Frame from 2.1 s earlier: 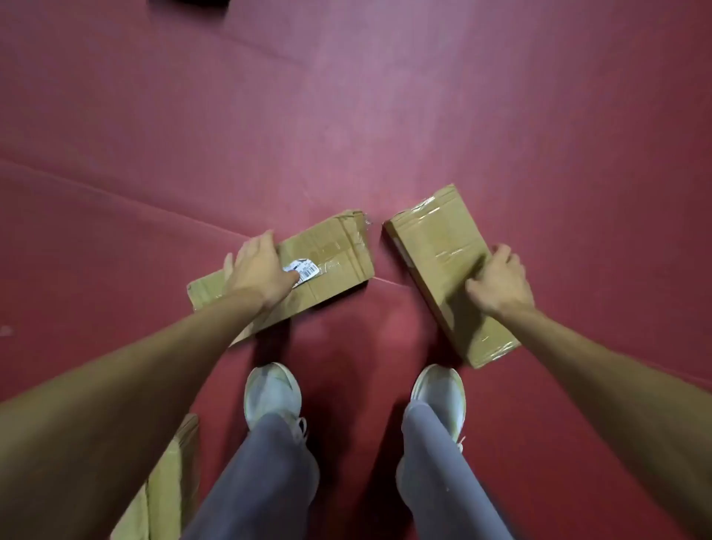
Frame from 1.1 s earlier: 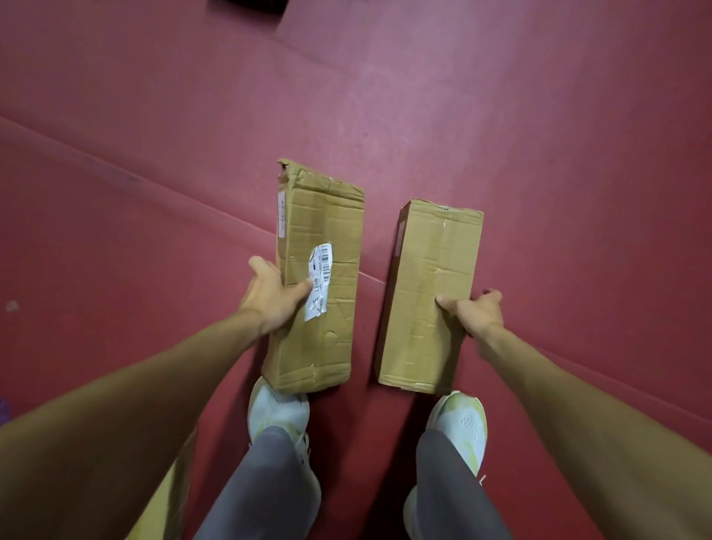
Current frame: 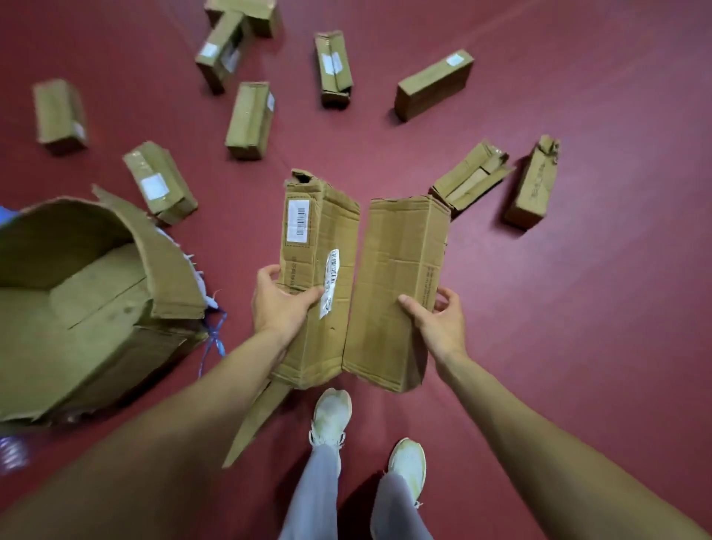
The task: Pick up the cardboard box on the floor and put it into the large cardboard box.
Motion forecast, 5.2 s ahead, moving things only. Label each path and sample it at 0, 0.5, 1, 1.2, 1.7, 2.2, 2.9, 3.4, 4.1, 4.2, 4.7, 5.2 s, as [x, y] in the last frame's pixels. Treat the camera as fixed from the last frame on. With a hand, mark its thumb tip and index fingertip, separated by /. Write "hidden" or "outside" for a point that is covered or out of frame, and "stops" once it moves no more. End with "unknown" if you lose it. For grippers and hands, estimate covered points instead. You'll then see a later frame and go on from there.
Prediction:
cardboard box with torn corner and crumpled label: [317, 278] [69, 370] outside outside [22, 336] [39, 345] stops
plain taped cardboard box: [395, 292] [218, 300] [62, 317] [65, 280] [109, 272] [82, 319] [82, 319] [82, 319] [82, 319] [82, 319] hidden hidden
creased cardboard box with taped seam: [256, 421] [256, 421] [256, 421] [256, 421] [256, 421] [256, 421] [256, 421] [261, 403] [332, 213] [341, 179] [365, 61] [425, 107]
left hand: [326, 286]/[282, 268] outside outside outside outside outside [177, 387]/[180, 382] [247, 397]/[242, 393] [326, 211]/[292, 187] [338, 166]/[308, 161] [363, 46]/[338, 39] [428, 109]/[408, 99]
right hand: [395, 299]/[429, 286] outside/[101, 287] outside outside outside outside/[29, 295] [235, 386]/[256, 373] [264, 400]/[272, 400] [374, 199]/[367, 206] [388, 170]/[380, 171] [418, 55]/[419, 61] [487, 154]/[487, 158]

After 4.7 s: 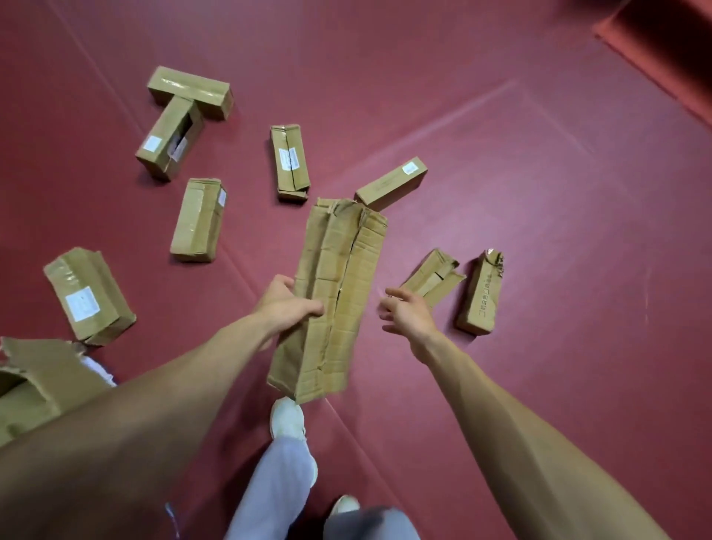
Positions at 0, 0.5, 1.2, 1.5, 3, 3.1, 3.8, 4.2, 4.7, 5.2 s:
creased cardboard box with taped seam: [328, 301] [388, 255] [372, 272] [337, 256] outside outside outside hidden hidden hidden
cardboard box with loose open flap: [432, 278] [432, 278] [423, 282] [395, 256] outside stops
left hand: [326, 303]/[301, 283] [390, 264]/[371, 249] [376, 278]/[359, 267] [342, 258]/[316, 254] outside outside outside outside [9, 265]/[13, 268] [76, 302]/[64, 310]
right hand: [382, 297]/[382, 288] [444, 297]/[444, 298] [423, 289]/[426, 293] [401, 247]/[414, 253] outside outside outside outside/[2, 225] [81, 262]/[85, 260] [108, 299]/[109, 293]

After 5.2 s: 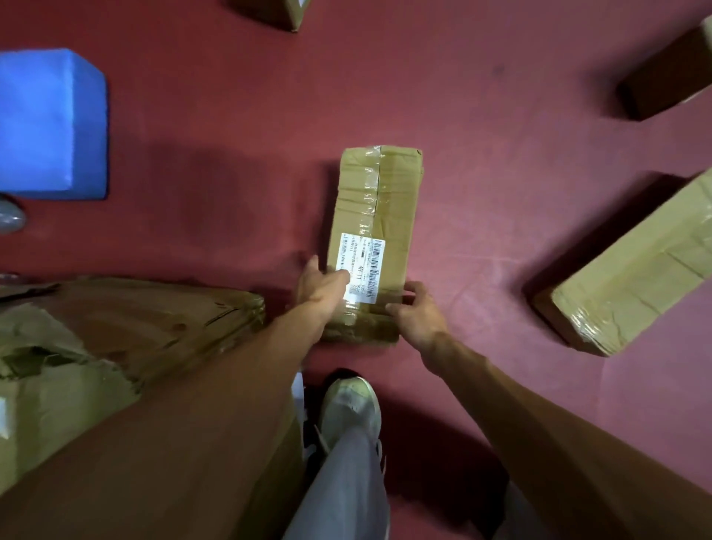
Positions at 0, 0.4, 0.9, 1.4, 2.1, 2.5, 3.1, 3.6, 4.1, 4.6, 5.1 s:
taped cardboard box with large shipping label: [373, 243] [481, 234] [528, 228] [540, 244] [596, 175] hidden hidden hidden hidden hidden hidden
cardboard box with shiny tape and side barcode: [634, 273] [634, 273] [649, 262] [626, 265] outside hidden hidden hidden hidden hidden hidden
left hand: [343, 274]/[313, 255] [489, 256]/[457, 222] [580, 267]/[508, 249] [563, 291]/[517, 259] outside/[504, 236] unknown
right hand: [389, 306]/[393, 286] [500, 308]/[502, 290] [642, 305]/[643, 315] [636, 312]/[667, 318] outside unknown

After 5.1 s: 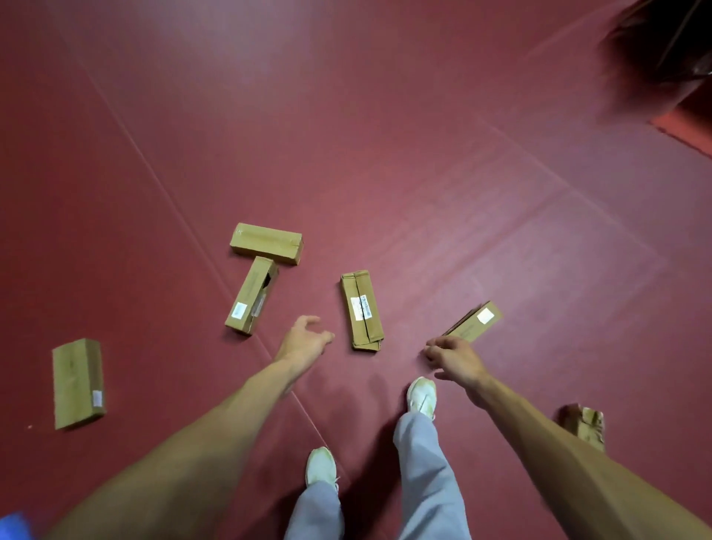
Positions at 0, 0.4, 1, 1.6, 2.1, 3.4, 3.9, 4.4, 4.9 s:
cardboard box with split seam and split label: [362, 311] [362, 311] [358, 308] [395, 310] [393, 310] [228, 402] outside outside outside
long cardboard box with small barcode sticker: [471, 325] [471, 325] [471, 325] [471, 325] [460, 333] [368, 419] outside outside outside
left hand: [334, 334]/[325, 322] [355, 299]/[348, 295] [356, 324]/[340, 324] [401, 315]/[389, 313] [409, 314]/[394, 307] outside outside outside outside
right hand: [426, 352]/[424, 349] [404, 311]/[403, 309] [375, 325]/[374, 323] [427, 320]/[438, 320] [443, 328]/[469, 336] outside/[402, 536] outside outside outside

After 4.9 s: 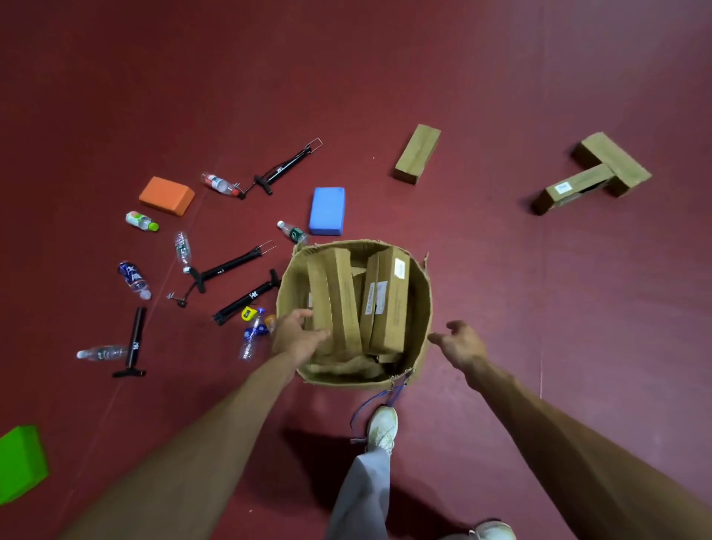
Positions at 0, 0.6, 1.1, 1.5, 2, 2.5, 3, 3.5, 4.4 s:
torn cardboard box with printed Chinese characters: outside outside outside outside outside outside outside outside [666, 153]
left hand: [330, 333]/[312, 314] outside/[705, 448] outside outside outside outside outside outside [608, 165]/[598, 162]
right hand: [429, 333]/[447, 324] outside outside outside outside outside outside outside [657, 153]/[678, 159]

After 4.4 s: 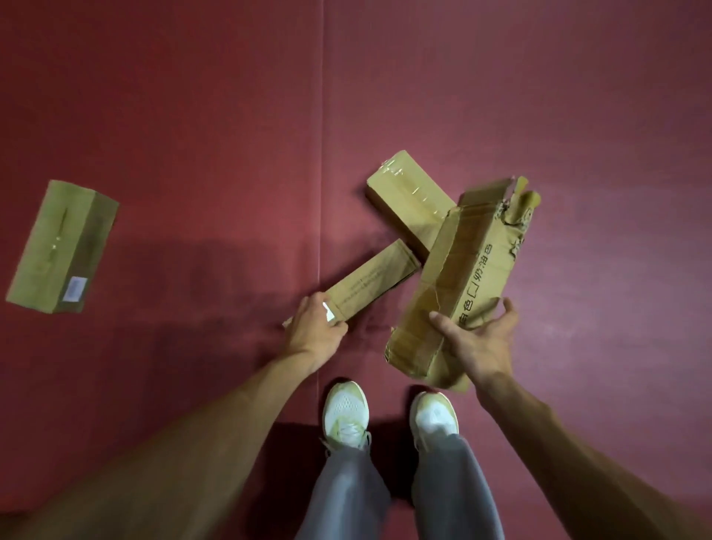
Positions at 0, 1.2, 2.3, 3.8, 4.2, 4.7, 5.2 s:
torn cardboard box with printed Chinese characters: [464, 284] [435, 264] outside outside outside outside hidden
cardboard box with gaping seam and white labels: [356, 288] [295, 298] outside outside outside hidden hidden
left hand: [342, 321]/[333, 301] [279, 494]/[174, 417] unknown
right hand: [428, 310]/[494, 289] [425, 459]/[550, 321] unknown

